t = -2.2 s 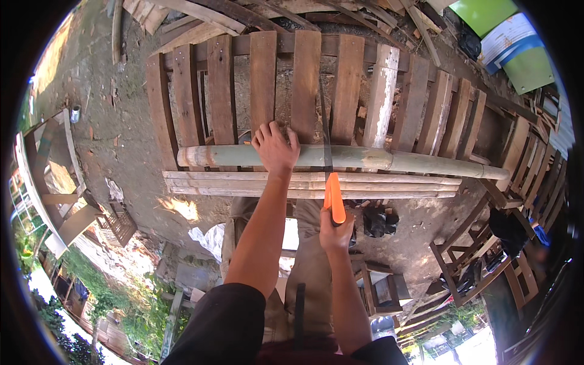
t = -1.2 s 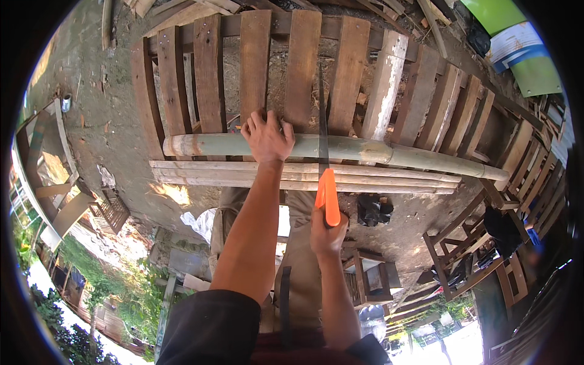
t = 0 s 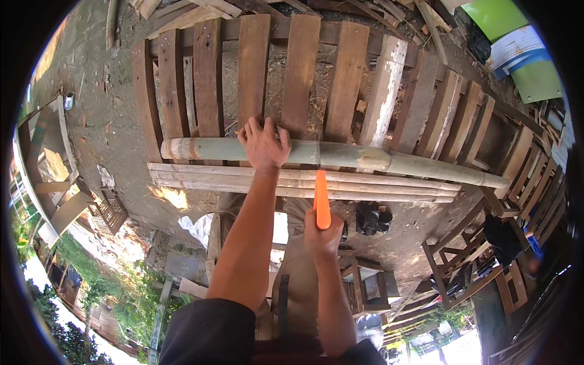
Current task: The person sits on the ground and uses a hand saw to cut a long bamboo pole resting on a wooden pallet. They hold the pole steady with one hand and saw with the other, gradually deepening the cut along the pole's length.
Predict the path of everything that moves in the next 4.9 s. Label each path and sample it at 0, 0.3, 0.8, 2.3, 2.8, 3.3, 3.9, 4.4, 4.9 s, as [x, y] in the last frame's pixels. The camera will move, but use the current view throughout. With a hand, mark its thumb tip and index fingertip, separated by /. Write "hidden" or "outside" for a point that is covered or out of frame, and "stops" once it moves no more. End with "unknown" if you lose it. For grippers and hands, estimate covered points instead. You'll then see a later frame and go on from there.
hand saw with orange handle: [321, 173] [320, 212] [323, 168] [330, 229] [333, 191] [324, 150] [344, 205] [324, 155] [330, 154]
long green split bamboo pole: [335, 154] [333, 153] [335, 155] [332, 155] [332, 153] [327, 152] [322, 150] [325, 151] [334, 153]
left hand: [282, 127]/[273, 124] [277, 129]/[269, 127] [278, 129]/[269, 127] [276, 123]/[243, 111] [281, 121]/[249, 106] unknown
right hand: [312, 211]/[314, 223] [312, 246]/[314, 254] [312, 225]/[312, 231] [341, 271]/[327, 277] [372, 233]/[342, 244] [364, 166]/[341, 198] [413, 255]/[370, 263] [368, 164]/[347, 198] [336, 199]/[334, 210]

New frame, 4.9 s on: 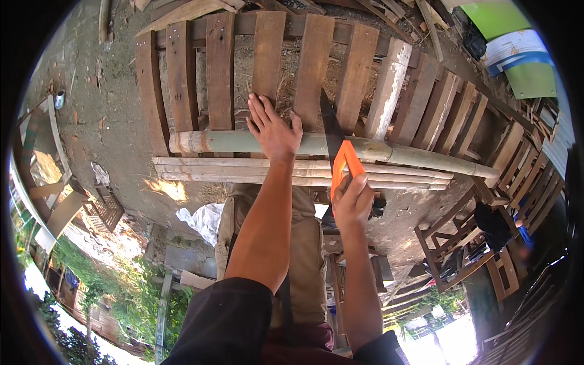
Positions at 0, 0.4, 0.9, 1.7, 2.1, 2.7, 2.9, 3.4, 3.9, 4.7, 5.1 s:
hand saw with orange handle: [341, 149] [338, 148] [335, 168] [329, 194] [331, 249] [337, 200] [339, 138] [337, 236] [338, 219] [338, 145] [341, 211]
left hand: [293, 114]/[262, 96] [289, 113]/[259, 95] [290, 110]/[262, 91] [288, 116]/[261, 97] [290, 114]/[262, 94] [287, 112]/[258, 94] [288, 110]/[260, 92] [286, 108]/[257, 91] [288, 110]/[259, 91] [285, 112]/[259, 94] [281, 111]/[259, 91]
right hand: [348, 189]/[342, 199] [339, 178]/[330, 186] [324, 199]/[322, 208] [319, 226]/[319, 232] [324, 283]/[321, 284] [333, 239]/[329, 245] [330, 163]/[330, 178] [351, 293]/[331, 278] [353, 280]/[330, 258] [349, 174]/[333, 185] [363, 271]/[339, 263]

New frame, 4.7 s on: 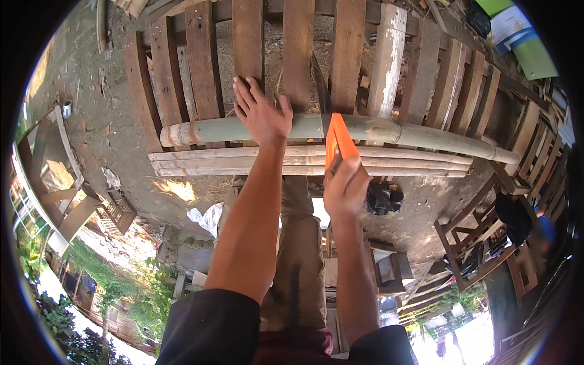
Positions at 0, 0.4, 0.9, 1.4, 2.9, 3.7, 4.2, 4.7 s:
hand saw with orange handle: [333, 120] [341, 196] [340, 205] [343, 206] [343, 209] [326, 202] [328, 185] [313, 186]
right hand: [348, 152]/[332, 169] [368, 270]/[342, 260] [364, 277]/[338, 262] [371, 246]/[345, 248] [352, 261]/[337, 248] [317, 235]/[316, 240] [318, 222]/[316, 227] [294, 217]/[300, 219]

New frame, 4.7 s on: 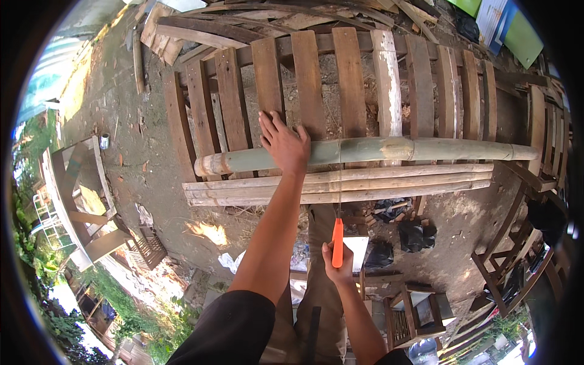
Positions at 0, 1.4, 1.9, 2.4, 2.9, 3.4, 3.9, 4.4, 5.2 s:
hand saw with orange handle: [339, 217] [367, 236] [369, 243] [380, 214] [368, 193] [369, 197] [375, 217] [356, 167] [347, 181]
left hand: [296, 130]/[270, 115] [301, 134]/[273, 118] [304, 135]/[275, 118] [303, 133]/[275, 118] [302, 128]/[274, 112] [306, 138]/[278, 121] [306, 138]/[276, 122] [307, 140]/[278, 121] [305, 130]/[284, 113]
right hand: [321, 249]/[327, 251] [365, 282]/[371, 276] [365, 298]/[368, 302] [382, 264]/[380, 273] [367, 235]/[371, 239] [373, 244]/[373, 255] [374, 269]/[372, 270] [353, 203]/[356, 209] [338, 214]/[340, 221]

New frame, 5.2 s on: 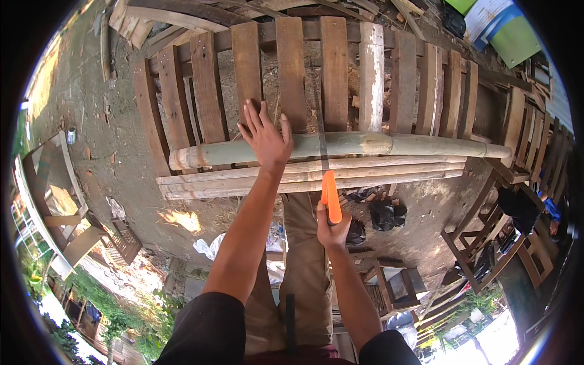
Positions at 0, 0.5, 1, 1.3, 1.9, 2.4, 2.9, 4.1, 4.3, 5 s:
hand saw with orange handle: [327, 172] [324, 177] [329, 188] [325, 192] [355, 200] [351, 194] [348, 205] [380, 206] [371, 208] [356, 197]
long green split bamboo pole: [338, 143] [340, 147] [342, 154] [352, 162] [336, 139] [340, 133] [343, 136] [336, 148] [337, 150] [331, 113]
left hand: [286, 119]/[264, 101] [293, 165]/[290, 133] [291, 172]/[291, 142] [295, 191]/[290, 174] [295, 169]/[266, 136] [305, 110]/[285, 92] [301, 111]/[285, 92] [275, 185]/[266, 165] [275, 187]/[269, 167] [295, 134]/[281, 102]
right hand: [319, 203]/[320, 210] [314, 208]/[316, 207] [321, 220]/[323, 223] [320, 228]/[325, 231] [342, 231]/[344, 232] [340, 224]/[341, 227] [335, 234]/[338, 243] [359, 241]/[358, 246] [354, 243]/[354, 246] [343, 232]/[345, 234]

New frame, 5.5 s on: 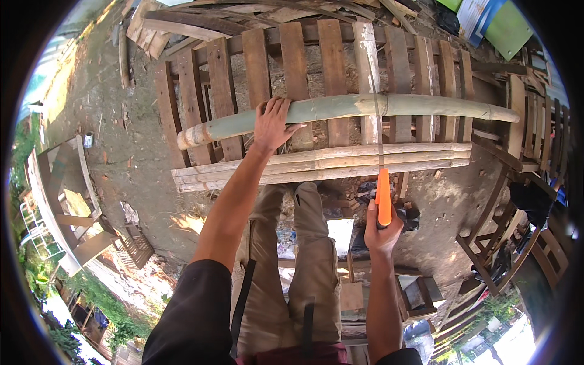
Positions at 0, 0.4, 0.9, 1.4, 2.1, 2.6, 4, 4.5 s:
hand saw with orange handle: [382, 167] [359, 178] [353, 199] [336, 129] [339, 155] [340, 161] [334, 156] [335, 146]
long green split bamboo pole: [334, 107] [343, 118] [345, 118] [346, 118] [346, 120] stops
left hand: [303, 126]/[289, 100] [315, 136]/[303, 112] [288, 106]/[280, 103] [277, 99]/[265, 93] [310, 136]/[298, 113] [308, 141]/[300, 113] [309, 141]/[290, 125] [304, 122]/[288, 109]
right hand: [372, 204]/[375, 202] [350, 216]/[355, 223] [351, 237]/[353, 247] [338, 165]/[342, 173] [335, 188]/[339, 196] [335, 190]/[338, 197] [327, 185]/[331, 196] [331, 182]/[333, 194]

